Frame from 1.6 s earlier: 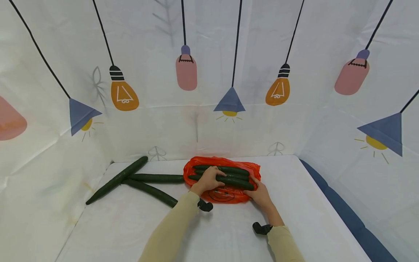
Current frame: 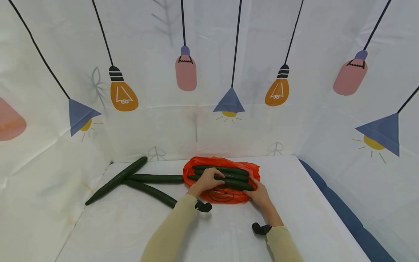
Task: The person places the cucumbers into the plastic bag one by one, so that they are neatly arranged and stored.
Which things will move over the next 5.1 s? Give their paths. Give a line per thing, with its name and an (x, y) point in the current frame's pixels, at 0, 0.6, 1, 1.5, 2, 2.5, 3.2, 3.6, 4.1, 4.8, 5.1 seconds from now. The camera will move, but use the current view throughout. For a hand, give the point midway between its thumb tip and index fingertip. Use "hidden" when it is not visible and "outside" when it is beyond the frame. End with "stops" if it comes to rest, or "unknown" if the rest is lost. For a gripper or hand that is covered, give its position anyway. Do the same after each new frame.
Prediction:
curved dark green cucumber: (152, 191) (152, 191) (152, 191) (152, 191) (153, 193) (153, 197) (151, 202) (154, 192) (166, 181) (190, 169) (198, 164)
left hand: (225, 182) (212, 182) (196, 186) (176, 193) (154, 196) (156, 202) (160, 204) (164, 194) (178, 183) (200, 169) (207, 166)

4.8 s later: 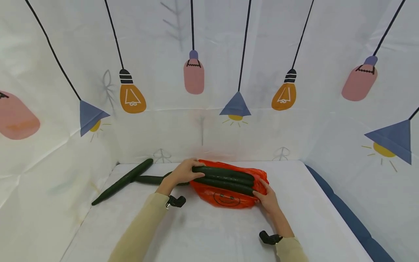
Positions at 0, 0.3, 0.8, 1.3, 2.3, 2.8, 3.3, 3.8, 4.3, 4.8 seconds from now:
curved dark green cucumber: (195, 171) (203, 167) (213, 165) (223, 168) (229, 171) (225, 173) stops
left hand: (205, 172) (213, 169) (221, 168) (232, 171) (238, 175) (234, 176) (234, 176) (233, 177) (229, 174) (216, 171)

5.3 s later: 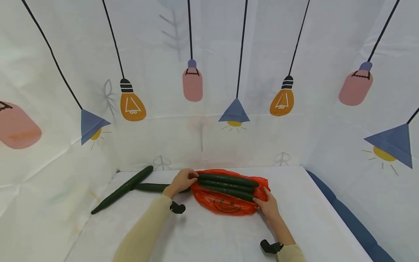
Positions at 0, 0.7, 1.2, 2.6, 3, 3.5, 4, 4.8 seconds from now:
dark green cucumber: (161, 188) (162, 189) (161, 191) (164, 191) (179, 182) (200, 177) (209, 176) (220, 177)
left hand: (198, 180) (178, 188) (170, 194) (177, 193) (191, 185) (211, 181) (221, 179) (232, 181)

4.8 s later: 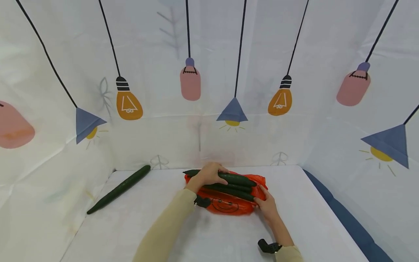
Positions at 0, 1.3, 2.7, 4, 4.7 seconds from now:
dark green cucumber: (218, 177) (222, 182) (224, 185) stops
left hand: (230, 181) (235, 187) (237, 189) (196, 177) (145, 174)

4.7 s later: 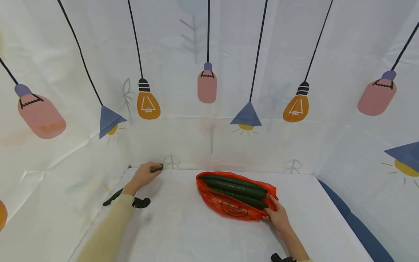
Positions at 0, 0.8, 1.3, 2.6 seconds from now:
long dark green cucumber: (134, 185) (135, 183) (135, 185) (170, 177)
left hand: (160, 171) (136, 180) (136, 185) (171, 179)

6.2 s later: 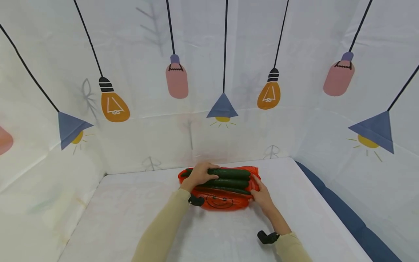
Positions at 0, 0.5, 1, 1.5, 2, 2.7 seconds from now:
left hand: (220, 174) (218, 174) (206, 174) (186, 174) (172, 182) (138, 199)
right hand: (254, 185) (254, 185) (254, 185) (254, 186) (256, 188) (267, 185)

